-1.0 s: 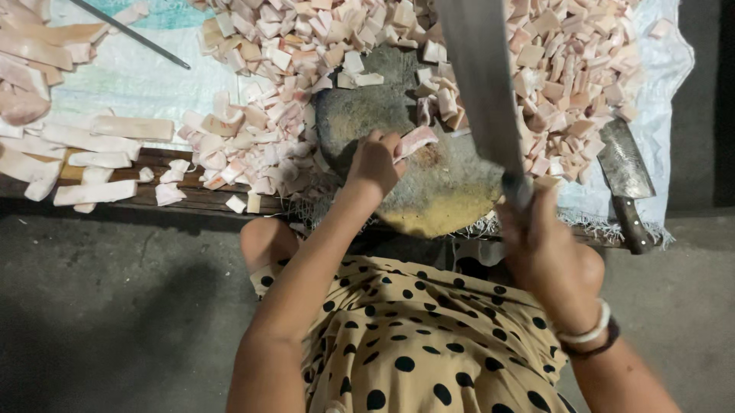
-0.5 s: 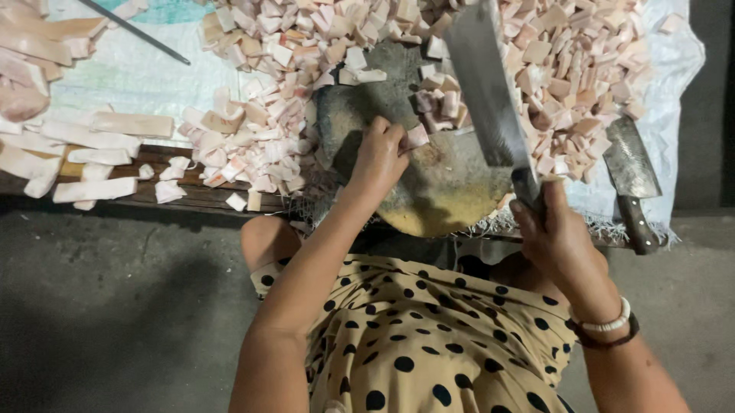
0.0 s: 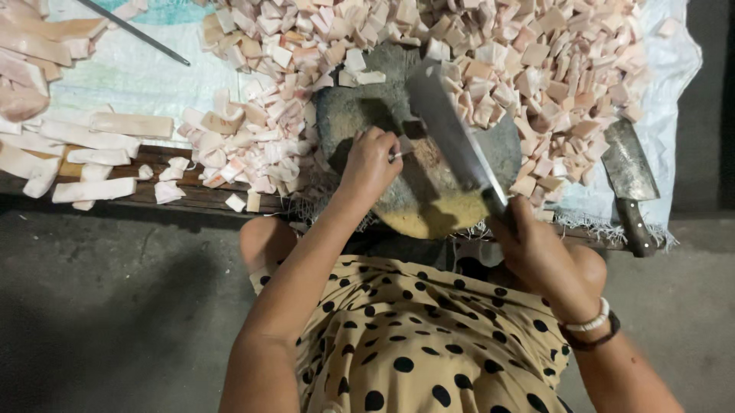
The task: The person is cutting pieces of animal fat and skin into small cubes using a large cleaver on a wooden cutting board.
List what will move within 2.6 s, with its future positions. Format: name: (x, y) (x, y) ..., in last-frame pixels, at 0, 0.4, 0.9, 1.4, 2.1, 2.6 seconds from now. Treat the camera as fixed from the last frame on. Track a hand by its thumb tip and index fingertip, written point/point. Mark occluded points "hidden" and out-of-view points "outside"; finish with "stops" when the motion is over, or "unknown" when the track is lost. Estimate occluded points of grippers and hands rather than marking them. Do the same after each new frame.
large steel cleaver with dark handle: (454, 135) (420, 159) (495, 105) (416, 161) (472, 126) (453, 140)
short pink piece of fat: (402, 147) (396, 151) (405, 130) hidden hidden hidden
pale strip of fat: hidden hidden hidden hidden (423, 133) (403, 146)
left hand: (399, 158)/(394, 151) (357, 152)/(352, 143) (377, 119)/(388, 119) (231, 126)/(222, 116) (417, 160)/(410, 128) (392, 169)/(389, 156)
right hand: (490, 224)/(506, 214) (466, 233)/(486, 223) (515, 210)/(518, 207) (465, 240)/(472, 237) (497, 220)/(515, 217) (496, 252)/(497, 220)

